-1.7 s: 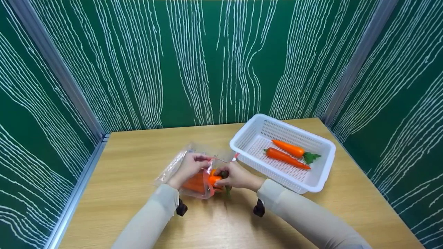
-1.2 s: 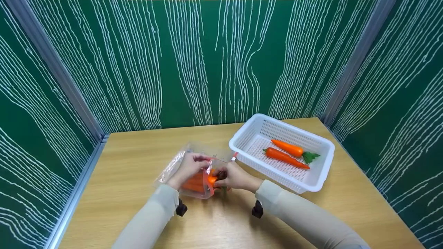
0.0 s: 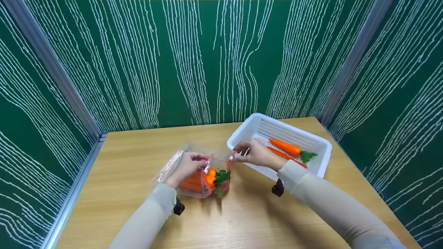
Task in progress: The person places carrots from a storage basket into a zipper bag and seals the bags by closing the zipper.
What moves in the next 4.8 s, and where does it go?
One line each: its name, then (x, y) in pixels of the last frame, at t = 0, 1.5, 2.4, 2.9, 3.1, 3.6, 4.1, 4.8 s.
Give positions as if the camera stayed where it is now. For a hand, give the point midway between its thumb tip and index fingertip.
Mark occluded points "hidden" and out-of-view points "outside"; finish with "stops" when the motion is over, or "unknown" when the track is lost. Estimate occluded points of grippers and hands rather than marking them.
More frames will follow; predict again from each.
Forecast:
long carrot with short stem: (284, 157) (284, 157) (284, 157) (283, 157) (283, 157) (282, 158) (282, 149) (277, 145)
right hand: (243, 155) (271, 142) (283, 145) (285, 152) (285, 154) (286, 156) (288, 149) (282, 144)

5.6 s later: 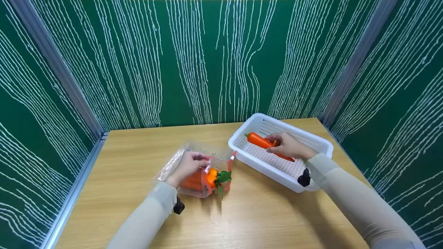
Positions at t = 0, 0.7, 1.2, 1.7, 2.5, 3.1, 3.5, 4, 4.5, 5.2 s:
long carrot with short stem: (269, 146) (261, 152) (255, 162) (251, 172) (239, 175) (229, 170) (220, 168) (214, 170) (212, 170) (210, 167)
right hand: (274, 144) (266, 151) (260, 161) (255, 171) (245, 174) (240, 171) (235, 171) (231, 172) (242, 176) (239, 171)

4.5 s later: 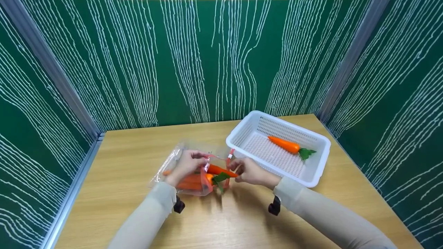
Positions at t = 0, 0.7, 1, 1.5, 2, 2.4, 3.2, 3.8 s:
long carrot with short stem: (210, 169) (208, 166) (203, 166) (196, 170) hidden hidden hidden hidden
right hand: (240, 174) (237, 169) (233, 169) (233, 170) (234, 162) (242, 153) (259, 139) (268, 135)

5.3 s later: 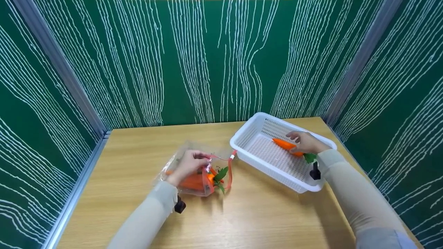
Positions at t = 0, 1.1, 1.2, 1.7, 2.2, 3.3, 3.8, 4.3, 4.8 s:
orange carrot with green leaves: (290, 147) (285, 153) (285, 154) (281, 157) (278, 152) (269, 146) (267, 146) (258, 150) (250, 157)
right hand: (296, 142) (296, 155) (296, 155) (294, 159) (290, 152) (283, 146) (280, 147) (273, 151) (265, 158)

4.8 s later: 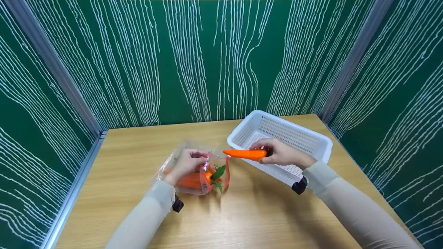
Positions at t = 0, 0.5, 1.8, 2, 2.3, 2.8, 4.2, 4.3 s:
orange carrot with green leaves: (248, 154) (240, 165) (219, 169) (216, 169) (212, 169) (210, 169) stops
right hand: (263, 155) (256, 165) (237, 171) (234, 172) (230, 172) (228, 170) (231, 161) (232, 159)

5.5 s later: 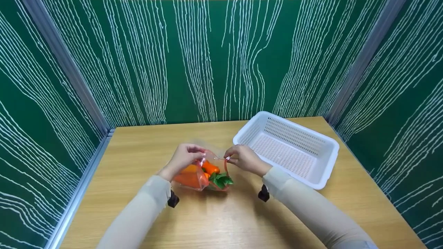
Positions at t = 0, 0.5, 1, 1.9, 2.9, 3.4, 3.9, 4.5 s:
clear zipper bag with red seal: (201, 169) (201, 164) (204, 153) (211, 146) (211, 147) (212, 148) (213, 148) (216, 148)
left hand: (214, 151) (209, 141) (203, 133) (194, 137) (185, 122) (210, 112) (236, 116) (243, 122)
right hand: (234, 159) (235, 151) (235, 135) (242, 125) (250, 122) (251, 120) (248, 119) (245, 121)

